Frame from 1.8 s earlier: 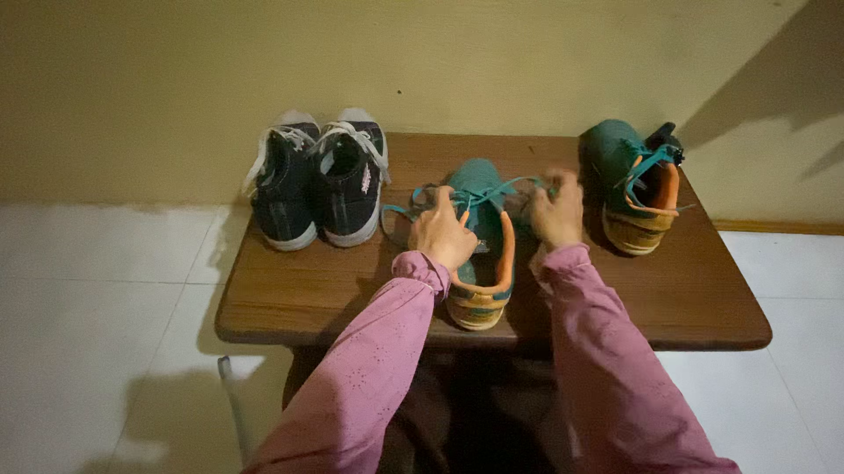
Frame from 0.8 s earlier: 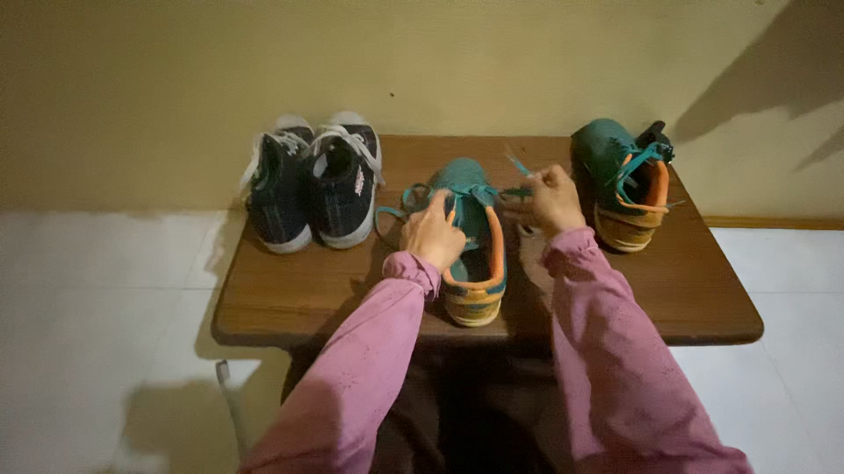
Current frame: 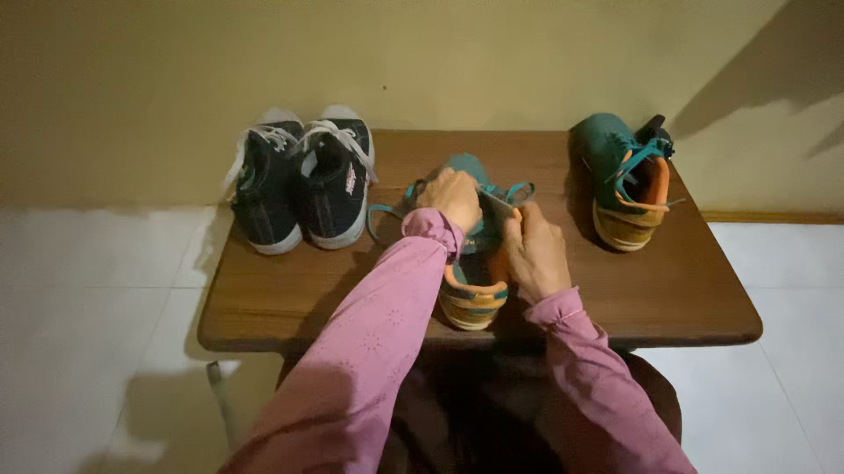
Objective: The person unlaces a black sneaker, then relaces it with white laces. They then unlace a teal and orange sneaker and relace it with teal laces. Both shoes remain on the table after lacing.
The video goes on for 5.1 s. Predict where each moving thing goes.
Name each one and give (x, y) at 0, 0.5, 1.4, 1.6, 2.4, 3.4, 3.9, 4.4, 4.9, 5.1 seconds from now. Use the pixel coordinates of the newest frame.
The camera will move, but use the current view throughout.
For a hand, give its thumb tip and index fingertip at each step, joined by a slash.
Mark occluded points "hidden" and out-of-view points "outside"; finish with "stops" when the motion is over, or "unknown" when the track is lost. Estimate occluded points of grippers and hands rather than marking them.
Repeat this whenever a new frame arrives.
teal shoelace: (491, 195) (481, 191) (482, 194) (451, 169) (476, 188) (464, 180) (476, 188) (451, 189) (413, 176) (412, 182)
left hand: (467, 205)/(472, 195) (460, 178)/(458, 179) (459, 164)/(457, 163) (409, 131)/(417, 133) (465, 177)/(455, 182) (448, 146)/(456, 151) (463, 193)/(455, 192) (437, 153)/(443, 165) (463, 192)/(460, 191) (461, 179)/(463, 184)
right hand: (510, 214)/(517, 214) (505, 218)/(507, 196) (506, 223)/(520, 214) (512, 225)/(528, 219) (491, 220)/(490, 195) (498, 219)/(495, 200) (493, 217)/(491, 199) (499, 220)/(500, 204) stops

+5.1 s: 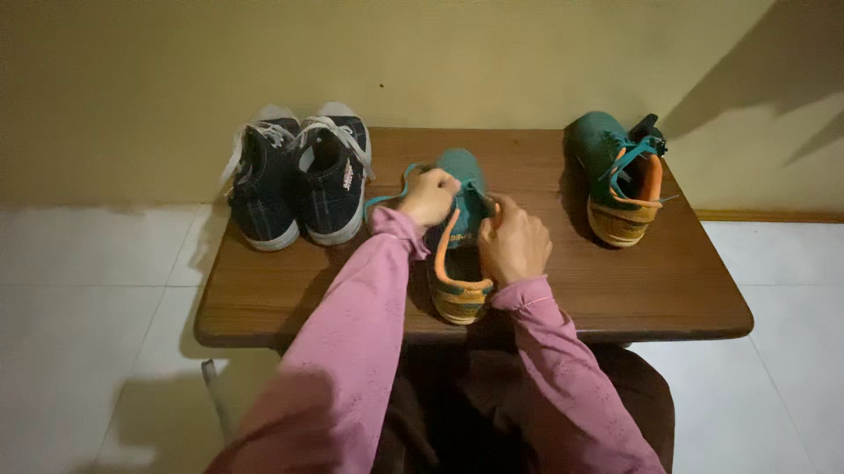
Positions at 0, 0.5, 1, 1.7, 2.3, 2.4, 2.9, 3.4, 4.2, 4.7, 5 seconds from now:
teal and orange sneaker: (462, 240) (467, 244) (468, 246) (473, 244) stops
teal shoelace: (409, 180) (446, 191) (413, 182) (450, 189) (473, 185) (497, 180) (455, 190) (506, 178) (501, 179) (460, 190) (492, 186)
left hand: (457, 177)/(460, 182) (477, 208)/(441, 179) (461, 215)/(442, 177) stops
right hand: (493, 213)/(494, 200) (493, 227)/(502, 203) (472, 203)/(476, 187) (483, 188)/(483, 174) (514, 171)/(514, 170) (548, 173)/(545, 168) (472, 196)/(472, 187) (549, 153)/(553, 150) (540, 162)/(541, 160) (472, 198)/(483, 187) (521, 168)/(527, 170)

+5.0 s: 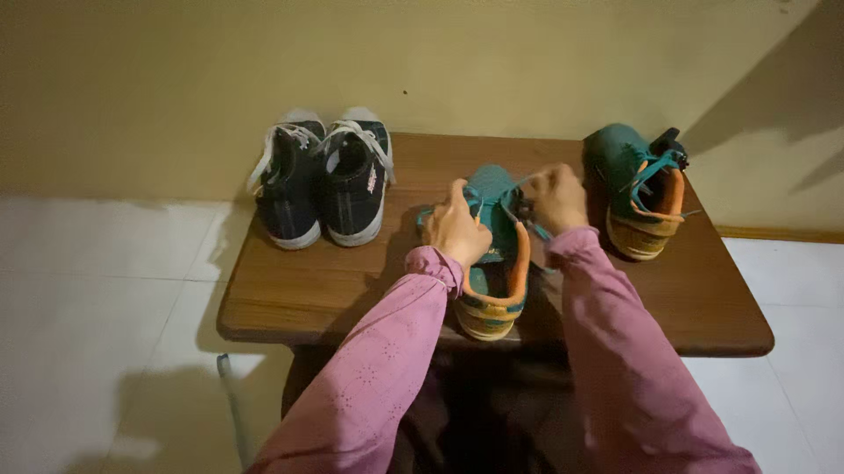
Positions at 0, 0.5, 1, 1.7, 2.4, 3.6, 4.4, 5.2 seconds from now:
teal shoelace: (510, 194) (483, 199) (519, 199) (518, 201) (486, 193) (496, 201) (508, 202) (521, 192)
left hand: (476, 225)/(462, 182) (482, 227)/(466, 175) (478, 228)/(467, 176) (497, 206)/(495, 205) (461, 191)/(453, 181) (461, 178)/(457, 183) (470, 202)/(464, 209) (475, 200)/(456, 195)
right hand: (540, 177)/(545, 179) (502, 213)/(501, 197) (546, 173)/(551, 177) (540, 223)/(549, 234) (529, 225)/(530, 212) (522, 233)/(527, 227) (545, 227)/(548, 241) (550, 226)/(553, 229)

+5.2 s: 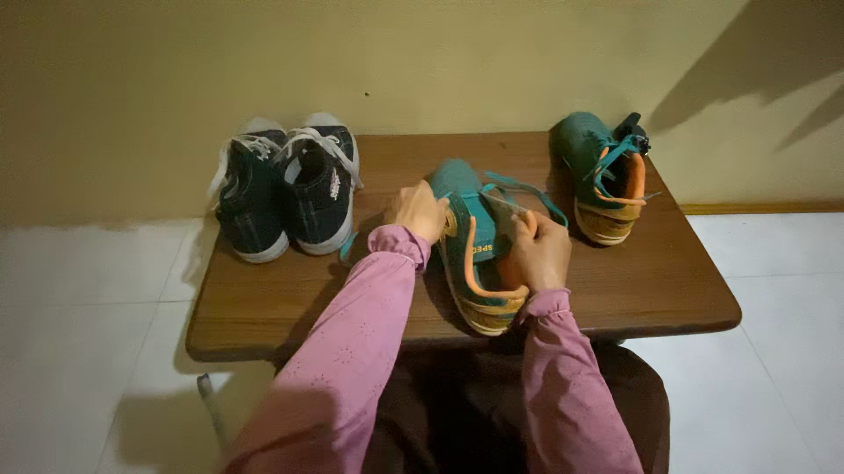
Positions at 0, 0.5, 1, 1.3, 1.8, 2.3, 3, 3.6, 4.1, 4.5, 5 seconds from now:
teal shoelace: (489, 188) (412, 180) (451, 190) (423, 185) (448, 189) (431, 199) (447, 193) (432, 188) (416, 194) (442, 194) (421, 202)
left hand: (445, 200)/(426, 196) (374, 158)/(383, 159) (451, 184)/(439, 199) (388, 148)/(394, 153) (456, 186)/(431, 168) (429, 165)/(434, 176) (450, 184)/(433, 174) (417, 170)/(418, 178) (421, 183)/(409, 173) (444, 196)/(433, 199) (391, 184)/(397, 193)

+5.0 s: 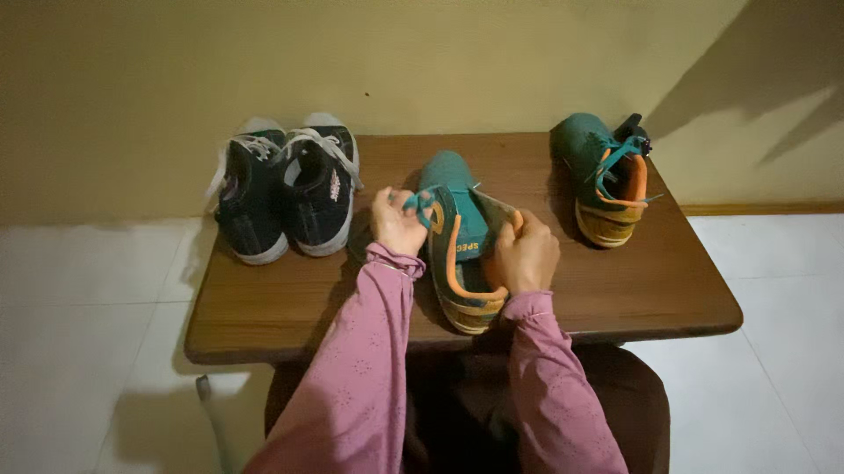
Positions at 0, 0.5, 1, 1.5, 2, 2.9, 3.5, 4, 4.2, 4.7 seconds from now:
teal and orange sneaker: (462, 244) (463, 244) (461, 243) (460, 243) (459, 243) (468, 231) (477, 232) (477, 232) (470, 228) (494, 209)
teal shoelace: (419, 203) (382, 203) (419, 206) (417, 203) (401, 191) (405, 221) (482, 193) (489, 226) (563, 173) (563, 173)
left hand: (389, 185)/(395, 193) (443, 194)/(431, 197) (399, 186)/(397, 195) (416, 170)/(410, 192) (427, 173)/(419, 190) (400, 246)/(404, 232) (489, 175)/(492, 161) (490, 244)/(476, 199) (478, 277)/(450, 219) (511, 260)/(478, 177)
right hand: (508, 223)/(510, 218) (504, 223)/(508, 219) (507, 220)/(509, 219) (496, 222)/(502, 217) (494, 221)/(497, 213) (503, 198)/(510, 193) (563, 184)/(538, 186) (535, 209)/(525, 207) (513, 221)/(511, 207) (602, 216)/(634, 188)

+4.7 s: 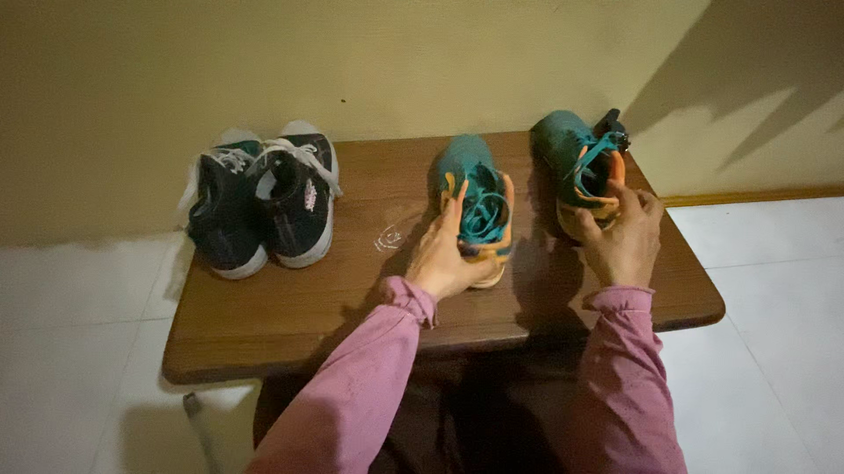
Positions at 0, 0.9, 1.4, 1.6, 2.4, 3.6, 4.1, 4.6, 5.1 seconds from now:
teal and orange sneaker: (473, 212) (514, 176) (519, 177) (519, 177) (530, 175) (530, 174) (535, 181) stops
teal and orange sneaker: (580, 174) (607, 135) (463, 183) (453, 204) (429, 228) (432, 225) (422, 232) stops
teal shoelace: (591, 150) (591, 150) (591, 150) (591, 150) (591, 150) (591, 150) (412, 201) (426, 198) (407, 205)
left hand: (494, 263)/(458, 180) (537, 228)/(499, 165) (426, 186)/(420, 175) (463, 233)/(420, 201) (420, 247)/(397, 213) (423, 238)/(410, 213) (397, 207)/(392, 205) (420, 200)/(411, 198) (368, 161)/(352, 167)
right hand: (584, 214)/(614, 185) (588, 213)/(627, 197) (471, 258)/(498, 231) (451, 271)/(480, 244) (505, 214)/(507, 204) (521, 206)/(543, 194) (444, 246)/(457, 214) stops

